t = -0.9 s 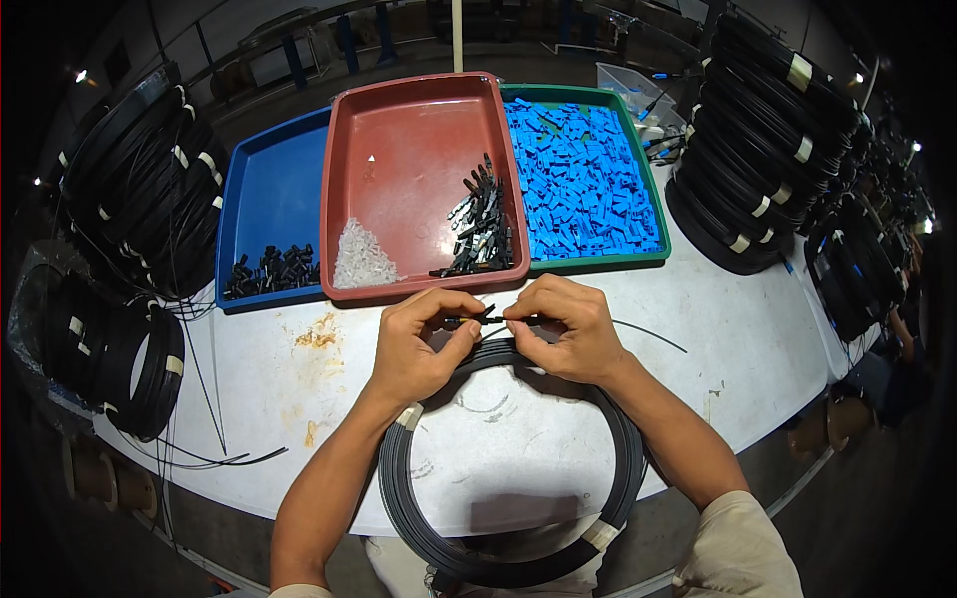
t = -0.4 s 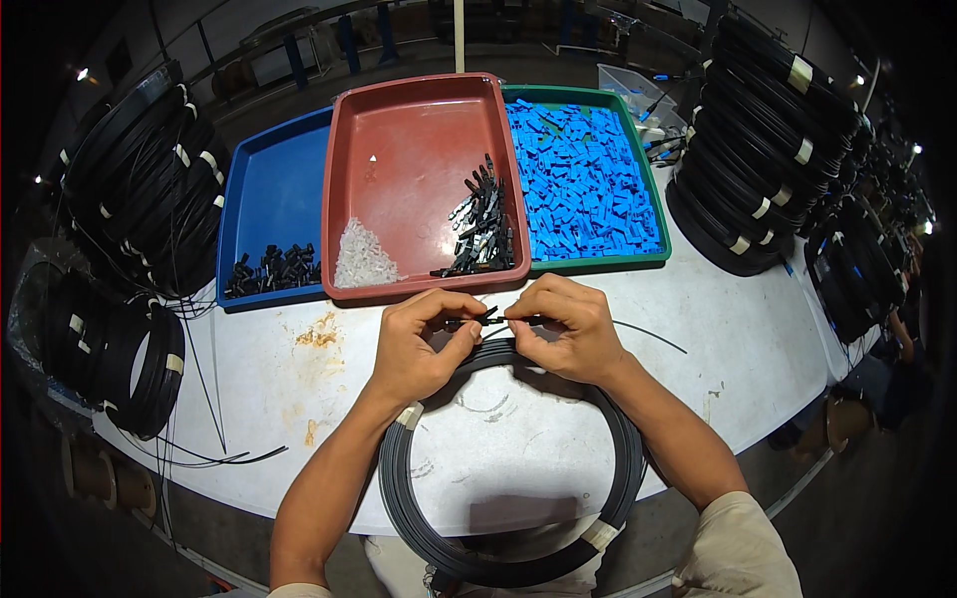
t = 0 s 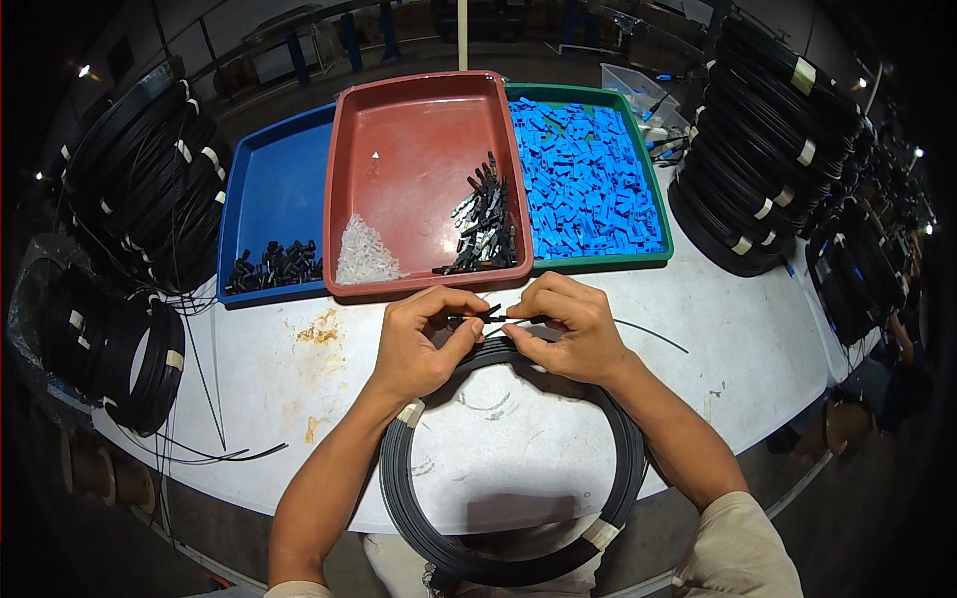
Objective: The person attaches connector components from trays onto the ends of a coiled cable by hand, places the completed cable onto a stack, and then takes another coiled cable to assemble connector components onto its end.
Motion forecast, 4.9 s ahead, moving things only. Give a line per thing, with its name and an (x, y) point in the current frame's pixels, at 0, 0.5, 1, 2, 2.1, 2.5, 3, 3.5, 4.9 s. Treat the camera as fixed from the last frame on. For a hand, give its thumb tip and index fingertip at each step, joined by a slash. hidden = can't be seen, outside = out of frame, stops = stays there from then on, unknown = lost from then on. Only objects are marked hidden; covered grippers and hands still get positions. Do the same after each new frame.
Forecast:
small black connector: (490, 315) (493, 321) (491, 328) (493, 323) (494, 319) (505, 321) stops
left hand: (475, 324)/(479, 307) (478, 327)/(482, 309) (490, 338)/(489, 323) (490, 334)/(490, 315) (486, 330)/(485, 312) (482, 334)/(483, 320) (489, 340)/(493, 323) stops

